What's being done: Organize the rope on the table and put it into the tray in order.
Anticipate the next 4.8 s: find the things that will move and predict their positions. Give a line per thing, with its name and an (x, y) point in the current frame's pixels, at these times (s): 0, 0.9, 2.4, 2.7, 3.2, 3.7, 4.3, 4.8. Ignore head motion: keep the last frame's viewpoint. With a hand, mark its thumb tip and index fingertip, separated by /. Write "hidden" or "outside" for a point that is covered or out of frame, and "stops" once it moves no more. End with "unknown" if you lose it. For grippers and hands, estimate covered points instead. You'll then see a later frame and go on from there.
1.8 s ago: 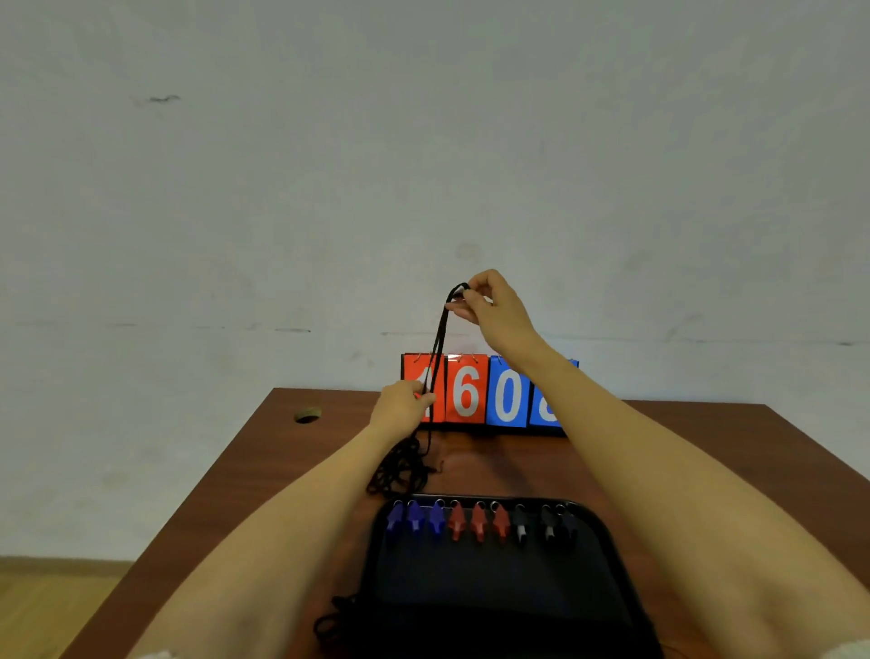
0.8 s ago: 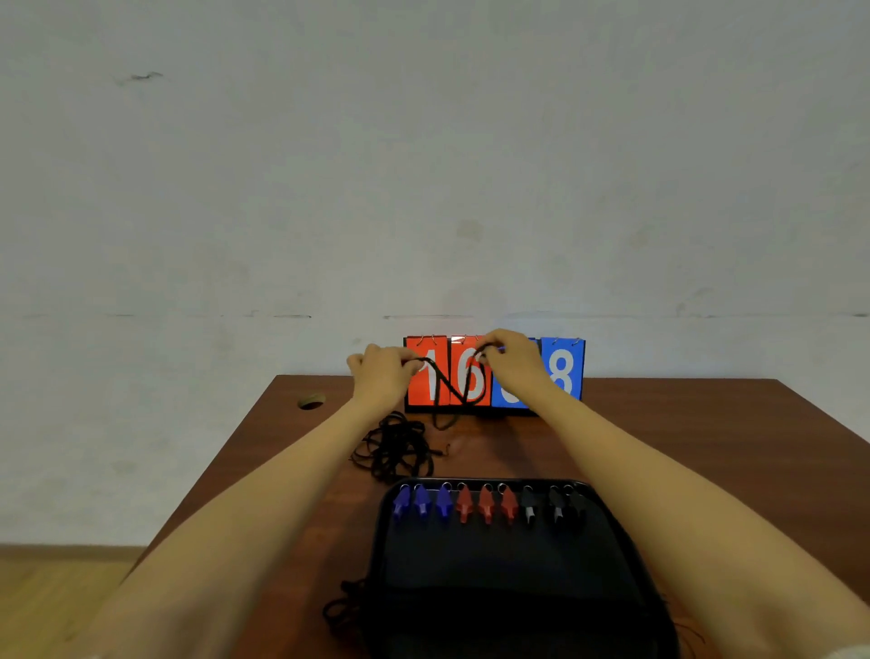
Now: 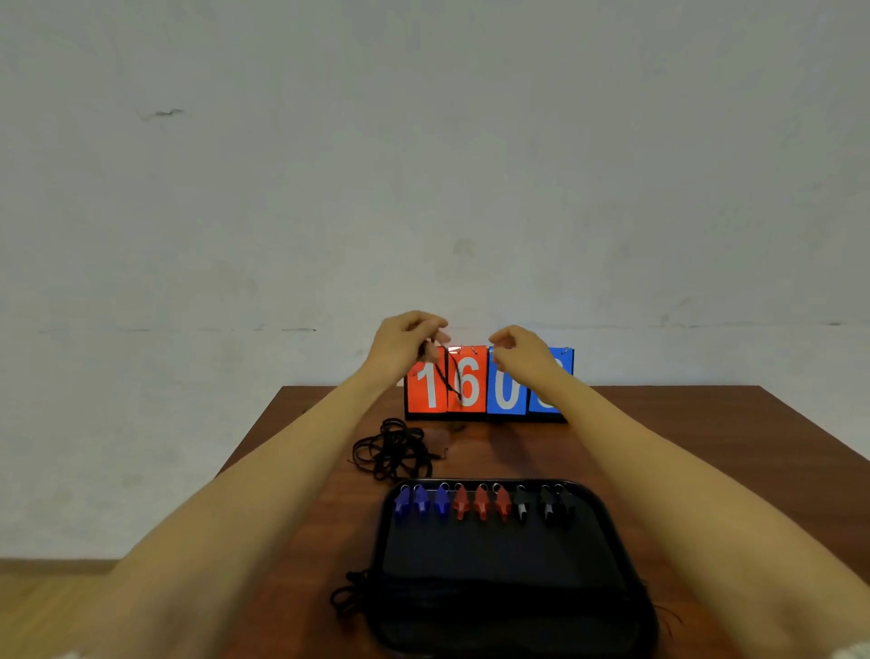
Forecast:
black lanyard cord: (444, 378) (449, 385) (520, 496) (500, 531) (505, 582) stops
left hand: (434, 320)/(444, 325) (450, 314)/(459, 310) (395, 506)/(386, 504) (375, 524)/(378, 521) (383, 565)/(380, 565) (374, 551)/(378, 554) (395, 564)/(390, 545) (403, 568)/(400, 553)
right hand: (501, 351)/(492, 339) (501, 309)/(506, 316) (657, 491)/(661, 496) (652, 534)/(651, 540) (648, 577)/(647, 588) (643, 577)/(641, 594) (646, 578)/(637, 580) (639, 560)/(622, 554)

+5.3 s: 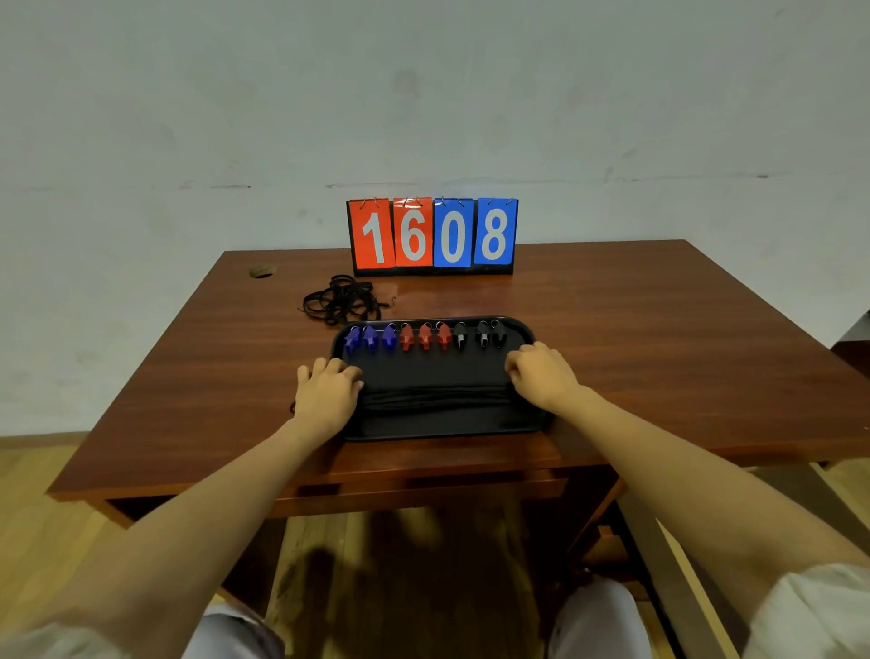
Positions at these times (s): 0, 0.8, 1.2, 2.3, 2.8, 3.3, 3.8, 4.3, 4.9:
black lanyard cord: hidden (373, 296) (363, 292) (402, 202) (395, 212) (421, 244) (434, 333) (441, 388) (440, 390)
left hand: (359, 376)/(358, 369) (372, 296)/(376, 291) (339, 305)/(336, 305) (385, 197)/(391, 208) (381, 209)/(379, 224) (317, 267)/(336, 259) (314, 351)/(331, 337) (315, 382)/(322, 385) (315, 389)/(321, 388)
right hand: (517, 363)/(509, 363) (387, 299)/(386, 293) (403, 292)/(401, 291) (458, 209)/(442, 207) (435, 200)/(428, 204) (519, 227)/(513, 235) (561, 316)/(552, 326) (564, 377)/(559, 387) (559, 383)/(556, 394)

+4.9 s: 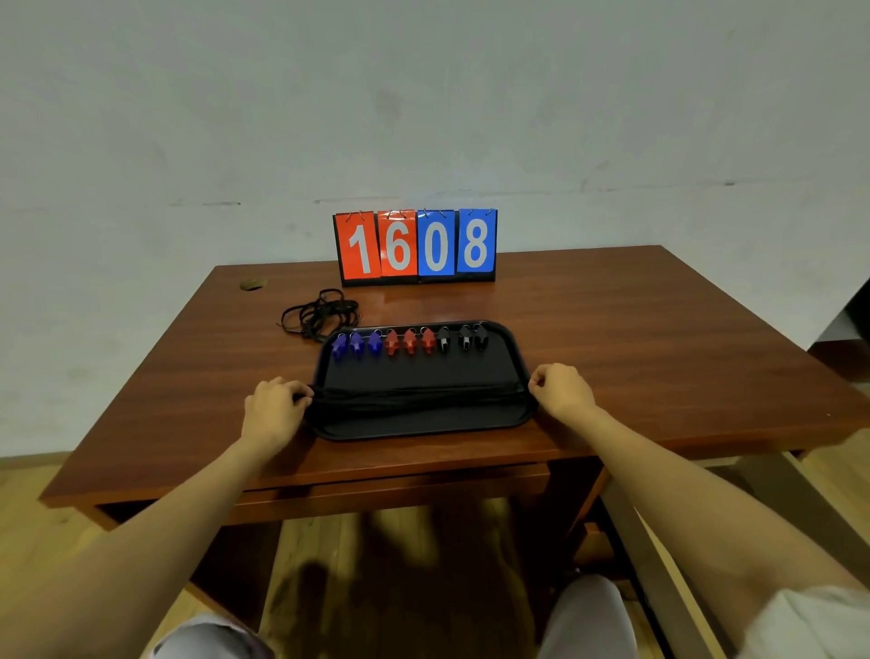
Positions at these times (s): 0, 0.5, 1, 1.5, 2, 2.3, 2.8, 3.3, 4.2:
black lanyard cord: hidden hidden hidden (336, 309) (331, 316) (335, 262) (366, 194) (408, 216) (421, 374)
left hand: (302, 392)/(308, 392) (335, 404)/(337, 390) (354, 370)/(353, 352) (316, 318)/(328, 318) (304, 324)/(299, 321) (345, 264)/(346, 262) (301, 252)/(308, 258) (322, 244)/(331, 248) (306, 372)/(311, 376)
right hand: (537, 380)/(534, 391) (519, 390)/(512, 380) (436, 361)/(432, 345) (368, 306)/(355, 311) (362, 301)/(363, 304) (345, 247)/(345, 251) (449, 138)/(447, 144) (521, 186)/(517, 195) (547, 365)/(541, 379)

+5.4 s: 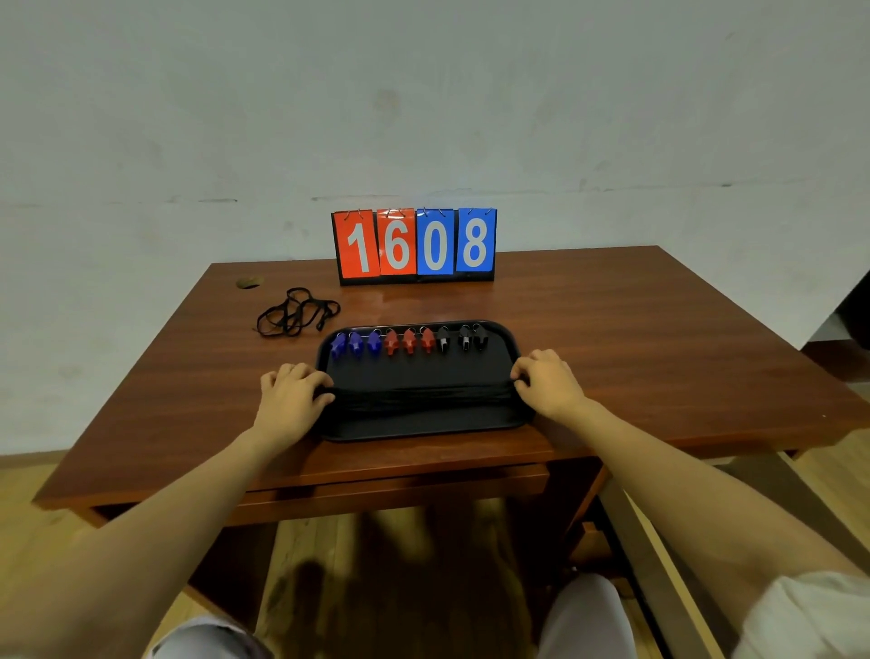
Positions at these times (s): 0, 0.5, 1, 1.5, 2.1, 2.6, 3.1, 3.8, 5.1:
black lanyard cord: (300, 312) (300, 312) (291, 300) (291, 310) (299, 292) (313, 264) (314, 241) (319, 247) (343, 196)
black lanyard cord: (287, 317) (287, 317) (287, 317) (287, 317) (293, 322) (300, 313) (286, 330) (268, 319) (264, 326)
left hand: (330, 389)/(330, 379) (336, 369)/(335, 355) (273, 331)/(277, 320) (259, 333)/(258, 339) (285, 267)/(275, 245) (322, 228)/(323, 223) (255, 292)/(259, 299) (250, 254)/(260, 256) (265, 311)/(253, 308)
right hand: (520, 376)/(515, 374) (433, 363)/(426, 355) (323, 314)/(317, 310) (320, 318)/(319, 319) (295, 260)/(295, 273) (321, 203)/(311, 213) (394, 178)/(385, 187) (404, 224)/(398, 235) (366, 185)/(361, 200)

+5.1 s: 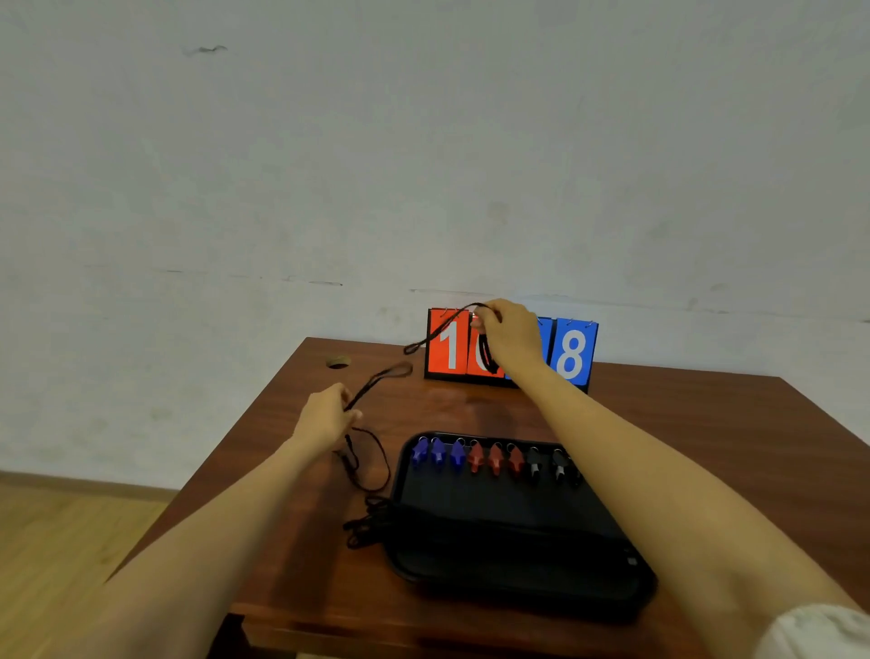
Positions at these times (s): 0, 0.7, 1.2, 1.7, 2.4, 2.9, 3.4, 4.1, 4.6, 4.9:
black lanyard cord: (459, 312) (469, 382) (493, 432) (518, 454) (519, 525) (518, 529) (522, 534) hidden hidden hidden
black lanyard cord: (360, 435) (355, 470) (355, 470) (355, 470) (355, 470) (355, 470) (355, 470) (355, 470) (355, 470) (327, 460)
left hand: (359, 411)/(348, 406) (465, 382)/(451, 351) (426, 394)/(429, 394) (402, 451)/(409, 442) (405, 496)/(402, 490) (398, 503)/(407, 485) (432, 526)/(436, 504) (338, 470)/(341, 466) (322, 451)/(313, 452) (327, 455)/(315, 462)
right hand: (485, 305)/(475, 316) (468, 351)/(465, 354) (574, 370)/(584, 391) (663, 460)/(649, 468) (654, 540)/(663, 553) (652, 542)/(652, 535) (633, 543)/(626, 543) (416, 484)/(411, 478) (355, 445)/(353, 446) (335, 448)/(346, 447)

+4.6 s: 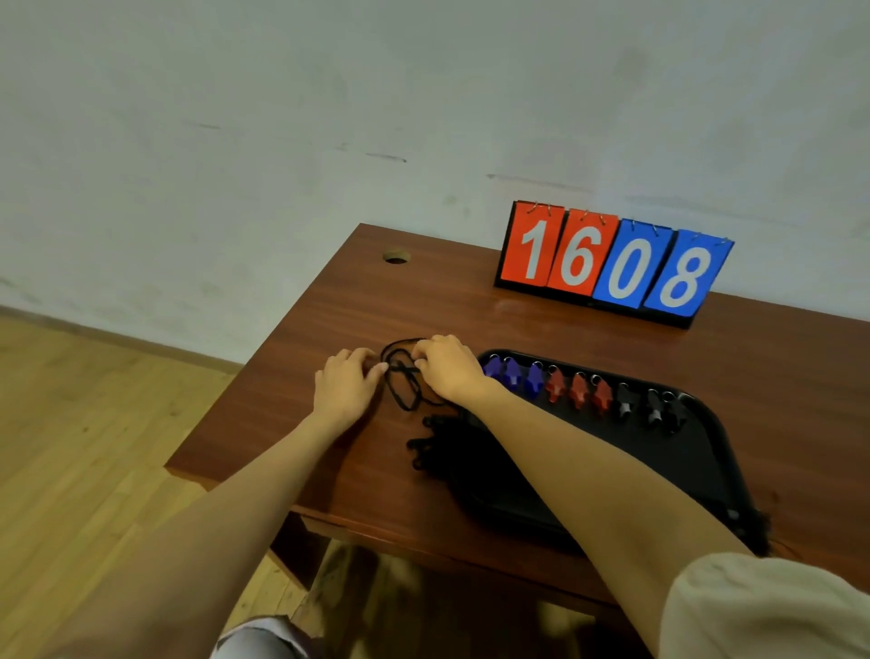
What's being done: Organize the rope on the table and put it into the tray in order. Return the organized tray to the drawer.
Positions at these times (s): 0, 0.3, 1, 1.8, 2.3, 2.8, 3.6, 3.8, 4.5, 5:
black lanyard cord: (404, 374) (394, 372) (464, 326) (626, 217) (662, 357) (618, 464) (606, 477) stops
left hand: (383, 358)/(372, 357) (388, 362)/(374, 367) (465, 279)/(446, 255) (509, 233)/(503, 260) (481, 328)/(474, 331) (468, 411)/(458, 414) (474, 438)/(468, 422) (508, 453)/(509, 416) (522, 450)/(514, 415) (474, 398)/(473, 374)
right hand: (420, 356)/(416, 356) (397, 356)/(408, 356) (479, 242)/(465, 239) outside/(844, 130) outside/(862, 376) (811, 501)/(795, 512) (787, 515)/(791, 516) (766, 511)/(765, 489) (725, 499)/(722, 462) (727, 443)/(724, 417)

